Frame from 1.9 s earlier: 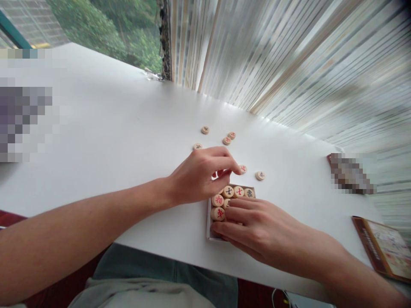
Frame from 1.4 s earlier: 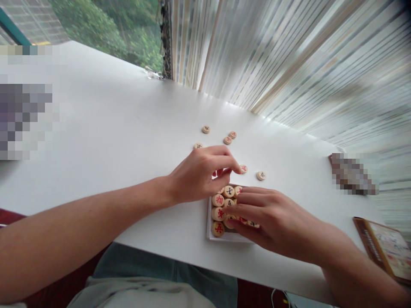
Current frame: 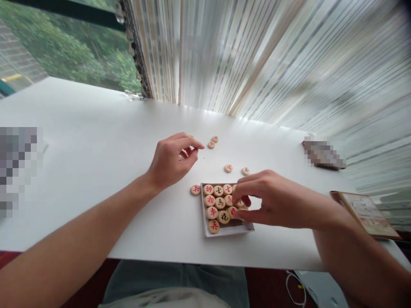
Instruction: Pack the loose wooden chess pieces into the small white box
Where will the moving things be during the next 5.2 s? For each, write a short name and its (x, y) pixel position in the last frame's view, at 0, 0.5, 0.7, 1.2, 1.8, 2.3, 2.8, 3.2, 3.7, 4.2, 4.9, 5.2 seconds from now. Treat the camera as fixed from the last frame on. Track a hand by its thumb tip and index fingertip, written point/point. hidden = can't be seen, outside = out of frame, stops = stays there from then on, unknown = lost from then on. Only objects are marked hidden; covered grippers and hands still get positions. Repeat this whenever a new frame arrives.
left hand: (197, 150)/(205, 151) (196, 151)/(205, 152) (197, 152)/(205, 153) (195, 151)/(204, 152) (197, 152)/(202, 152) (197, 152)/(203, 154) (196, 153)/(203, 154) (196, 153)/(203, 154) (200, 158)/(200, 161) (195, 193)/(197, 182) (193, 187)/(195, 186) (193, 187)/(195, 186)
right hand: (235, 212)/(240, 214) (223, 221)/(233, 228) (222, 220)/(233, 229) (226, 218)/(242, 225) (241, 199)/(257, 197) (247, 223)/(258, 219) (247, 221)/(257, 221) (247, 221)/(258, 220) (245, 168)/(262, 183) (246, 165)/(258, 181) (231, 246)/(228, 244) (229, 243)/(225, 242)

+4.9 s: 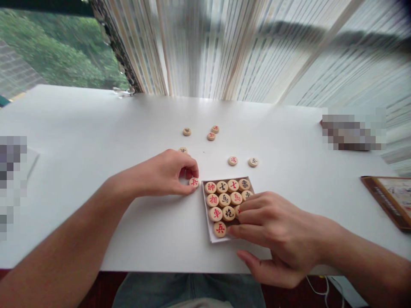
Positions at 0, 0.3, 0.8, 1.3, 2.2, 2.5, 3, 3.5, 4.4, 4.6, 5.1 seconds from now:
wooden chess piece with red 兵 character: (194, 182) (194, 182) (190, 166) (234, 191) (238, 187) (239, 188) (240, 184) (238, 179) (244, 189) stops
left hand: (192, 186)/(195, 184) (192, 185)/(195, 184) (191, 173)/(193, 170) (233, 199)/(236, 189) (238, 194)/(243, 185) (236, 194)/(245, 188) (240, 187)/(248, 180) (241, 190)/(247, 171) (239, 201)/(244, 190) (240, 203)/(245, 188) (238, 201)/(243, 186)
right hand: (240, 252)/(238, 249) (237, 249)/(234, 246) (245, 211)/(237, 215) (230, 202)/(235, 215) (234, 196)/(237, 205) (234, 192)/(238, 195) (233, 194)/(239, 191) (238, 189)/(232, 175) (236, 201)/(241, 197) (235, 199)/(241, 197) (238, 198)/(239, 194)

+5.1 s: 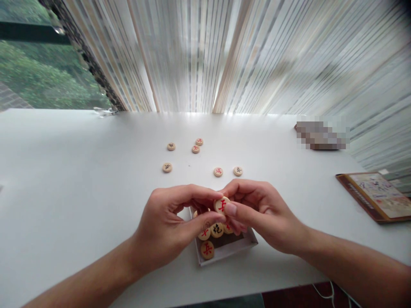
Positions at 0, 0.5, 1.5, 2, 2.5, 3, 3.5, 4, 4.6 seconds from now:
wooden chess piece with red 兵 character: (222, 206) (218, 195) (219, 199) (225, 209) stops
left hand: (222, 218)/(224, 202) (218, 205)/(220, 192) (221, 214)/(225, 188) (221, 217)/(231, 206) (226, 221)/(228, 204) (227, 223)/(227, 205) (224, 225)/(227, 203) (225, 223)/(227, 199) (212, 209)/(222, 210)
right hand: (217, 218)/(220, 212) (221, 205)/(220, 193) (218, 203)/(218, 211) (208, 228)/(223, 220) (215, 226)/(226, 219) (218, 227)/(227, 219) (221, 226)/(223, 216) (218, 219)/(223, 213) (220, 215)/(216, 209)

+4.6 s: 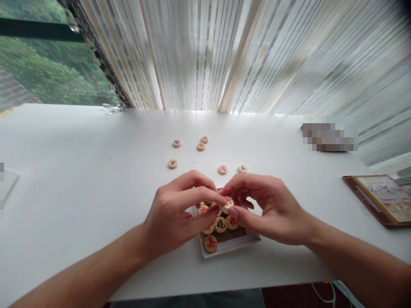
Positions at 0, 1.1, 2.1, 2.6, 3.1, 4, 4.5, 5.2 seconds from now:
wooden chess piece with red 兵 character: (227, 204) (212, 246) stops
wooden chess piece with black 卒 character: (242, 169) (242, 169) (242, 169) (242, 169) (242, 169) (242, 170) (242, 159) (226, 183)
left hand: (217, 204)/(227, 205) (203, 192)/(220, 191) (204, 192)/(222, 193) (177, 159)/(184, 155) (174, 156)/(177, 153) (178, 158)/(179, 156) (219, 211)/(228, 211) (217, 191)/(217, 187)
right hand: (225, 210)/(221, 204) (217, 250)/(210, 247) (217, 242)/(215, 252) (242, 162)/(240, 166) (241, 158)/(238, 157) (241, 176)/(241, 169) (236, 166)/(240, 160) (225, 195)/(226, 178)

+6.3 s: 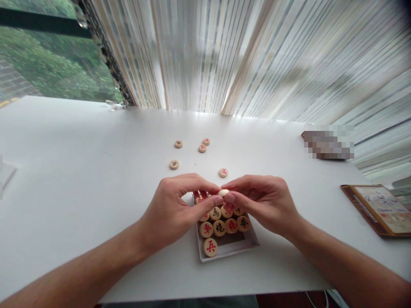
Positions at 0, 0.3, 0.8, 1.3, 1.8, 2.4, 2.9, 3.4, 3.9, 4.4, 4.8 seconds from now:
wooden chess piece with black 卒 character: (224, 194) (224, 191) (226, 194) (228, 201) (225, 195) (222, 193) (225, 193) (226, 199) (228, 204) stops
left hand: (222, 197)/(226, 195) (222, 195)/(227, 186) (225, 204)/(232, 187) (225, 210)/(234, 192) (224, 205)/(228, 190) (224, 201)/(226, 185) (223, 201)/(228, 183) (226, 211)/(233, 193) (227, 215)/(238, 201) (227, 214)/(231, 196) (225, 212)/(234, 197)
right hand: (223, 199)/(220, 193) (225, 199)/(219, 194) (223, 214)/(220, 192) (222, 218)/(230, 209) (222, 208)/(223, 194) (225, 204)/(221, 187) (222, 204)/(220, 197) (221, 219)/(219, 207) (221, 212)/(229, 215) (228, 213)/(222, 208) (228, 217)/(226, 208)

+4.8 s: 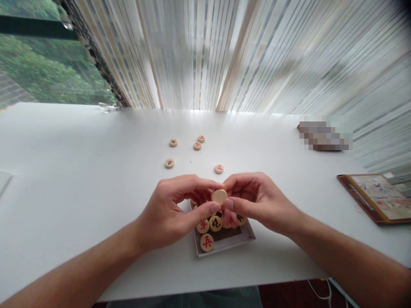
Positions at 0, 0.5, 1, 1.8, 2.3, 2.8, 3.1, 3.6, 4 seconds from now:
wooden chess piece with black 卒 character: (219, 198) (221, 205) (223, 210) (222, 241) stops
left hand: (219, 208)/(226, 192) (211, 202)/(217, 205) (205, 205)/(223, 204) (194, 196)/(215, 197) (194, 196)/(216, 196) (194, 196)/(217, 198) (195, 197)/(217, 199) (194, 194)/(215, 196) (153, 147)/(162, 140)
right hand: (220, 212)/(219, 204) (219, 208)/(213, 204) (226, 218)/(223, 213) (228, 248)/(227, 248) (227, 243)/(230, 255) (226, 240)/(227, 250) (224, 241)/(225, 252) (226, 238)/(237, 251) (233, 175)/(241, 189)

